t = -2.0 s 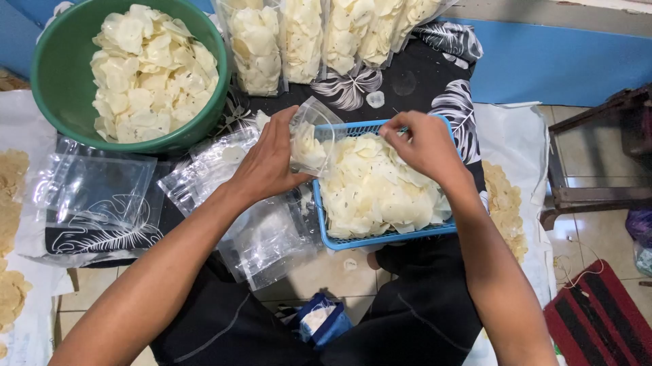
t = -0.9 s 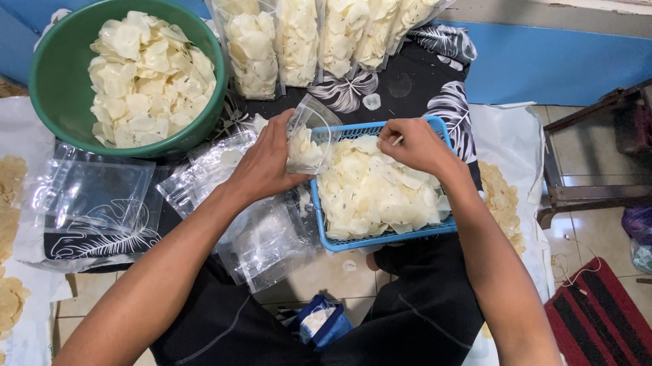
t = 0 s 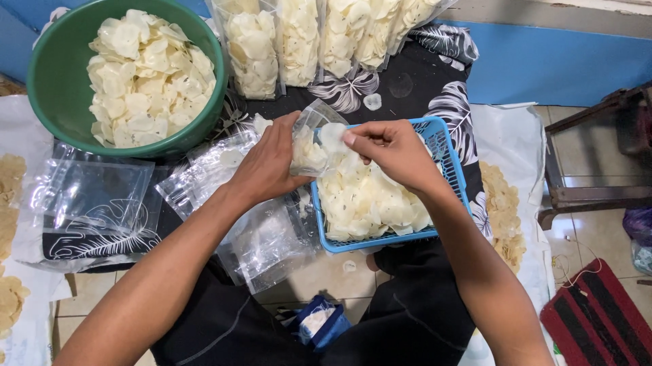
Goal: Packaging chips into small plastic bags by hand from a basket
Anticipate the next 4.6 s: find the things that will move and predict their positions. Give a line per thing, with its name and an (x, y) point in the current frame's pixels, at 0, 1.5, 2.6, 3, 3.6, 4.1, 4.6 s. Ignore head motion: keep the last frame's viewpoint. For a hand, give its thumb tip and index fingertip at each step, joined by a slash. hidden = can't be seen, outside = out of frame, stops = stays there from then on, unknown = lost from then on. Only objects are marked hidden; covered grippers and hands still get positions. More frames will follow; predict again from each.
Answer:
clear plastic bag of chips: (309, 144) (310, 144) (312, 145) (313, 145) (307, 135) stops
round pale chip: hidden hidden (361, 139) (336, 130) hidden hidden hidden
right hand: (351, 142)/(345, 140) (395, 148)/(389, 140) (366, 137)/(364, 126) (352, 125)/(346, 115) (387, 106)/(375, 106) (359, 186)/(351, 178) (370, 133)/(368, 126)

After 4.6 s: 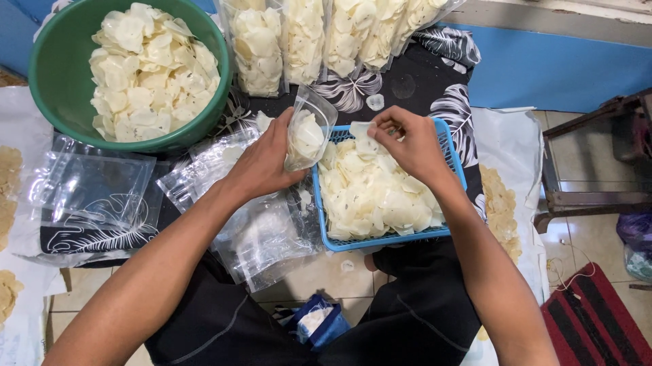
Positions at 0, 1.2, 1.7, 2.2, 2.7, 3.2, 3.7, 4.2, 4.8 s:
clear plastic bag of chips: (308, 133) (305, 130) (299, 128) (306, 138) (306, 139) (306, 151) stops
left hand: (303, 171)/(293, 110) (305, 165)/(289, 102) (297, 167)/(292, 129) (289, 171)/(286, 131) (287, 170)/(290, 130) stops
right hand: (374, 131)/(373, 124) (369, 112)/(358, 110) (343, 139)/(343, 97) (327, 155)/(331, 153) (360, 182)/(351, 160) (354, 176)/(352, 160) (372, 155)/(376, 149) (345, 144)/(336, 136) (353, 152)/(346, 153)

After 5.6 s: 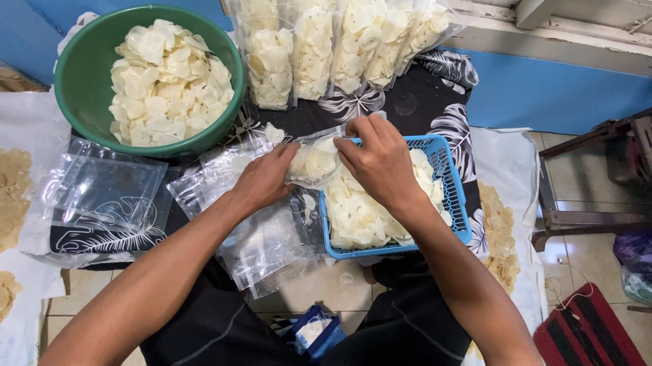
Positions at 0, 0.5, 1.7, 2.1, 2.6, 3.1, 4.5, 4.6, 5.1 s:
clear plastic bag of chips: (315, 161) (314, 164) (314, 165) (314, 166) (311, 147) (308, 163) stops
right hand: (339, 137)/(343, 143) (334, 152)/(334, 152) (334, 168)/(342, 163) (339, 167)/(351, 177) (356, 148)/(347, 145) (354, 216)/(351, 202) (360, 152)/(357, 146) (354, 153)/(350, 149) (345, 153)/(341, 148)

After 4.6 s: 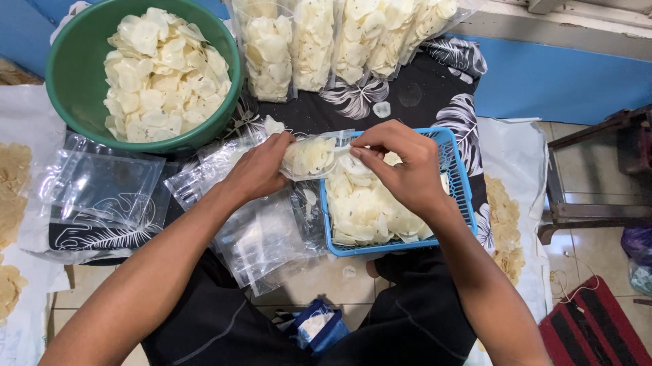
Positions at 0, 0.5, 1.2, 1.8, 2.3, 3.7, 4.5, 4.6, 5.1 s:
clear plastic bag of chips: (309, 157) (309, 156) (304, 158) (304, 160) (305, 147) (445, 40) (436, 32) stops
left hand: (284, 176)/(292, 145) (285, 175)/(292, 145) (285, 178)/(290, 148) (281, 180)/(291, 148) (289, 167)/(286, 137) (319, 134)/(308, 92) (322, 151)/(314, 119) stops
right hand: (355, 147)/(351, 142) (346, 147)/(342, 142) (318, 152)/(323, 155) (332, 160)/(313, 154) (322, 154)/(315, 142) (435, 71)/(459, 65) (427, 68)/(446, 52) (428, 69)/(444, 54) (420, 72)/(452, 49)

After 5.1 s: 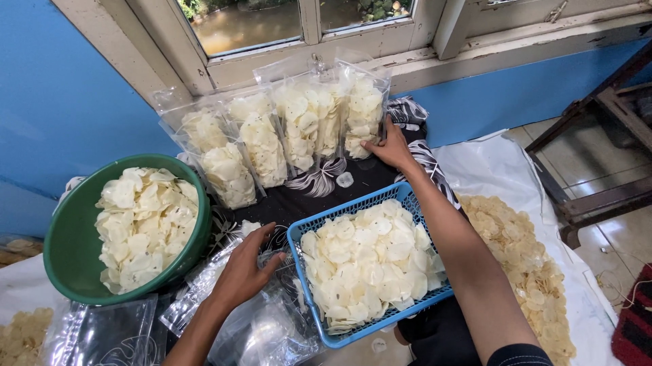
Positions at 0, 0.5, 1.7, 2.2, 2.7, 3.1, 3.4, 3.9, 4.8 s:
clear plastic bag of chips: (363, 112) (352, 123) stops
empty clear plastic bag: hidden hidden (256, 229) (255, 227) (248, 230) (232, 229) (281, 235) (309, 239) (238, 251)
left hand: (282, 256)/(271, 227) (257, 237)/(249, 209) (247, 269)/(249, 256) (276, 278)/(264, 288) (253, 263)/(259, 289) (285, 263)/(281, 273) (328, 289)/(322, 294) (350, 309)/(341, 308) (284, 253)/(255, 220)
right hand: (362, 145)/(384, 117) (371, 131)/(395, 98) (275, 248)/(267, 236) (282, 258)/(279, 254) (279, 253)/(269, 250) (292, 241)/(273, 232) (281, 224)/(263, 207) (295, 204)/(279, 196) (290, 262)/(276, 237)

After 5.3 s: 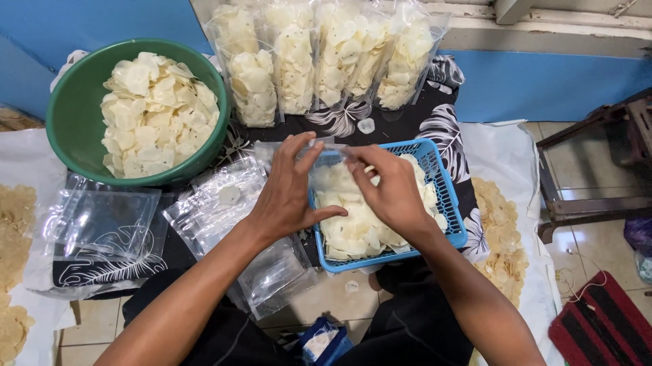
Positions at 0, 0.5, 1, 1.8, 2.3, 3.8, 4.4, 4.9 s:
empty clear plastic bag: (304, 163) (308, 173) (295, 166) (297, 170) (297, 175) stops
small bunch of pale chips: hidden hidden hidden (360, 186) (372, 179) (354, 205) (351, 164) (315, 160)
left hand: (346, 208)/(323, 141) (321, 217)/(327, 146) (298, 201)/(290, 137) (296, 200)/(287, 139) (297, 207)/(290, 149) (294, 205)/(291, 151) (296, 204)/(289, 146) (306, 206)/(294, 152)
right hand: (350, 168)/(344, 153) (321, 200)/(323, 211) (372, 228)/(371, 178) (364, 196)/(350, 174) (371, 188)/(360, 170) (355, 212)/(352, 209) (362, 171)/(355, 157) (324, 164)/(318, 156)

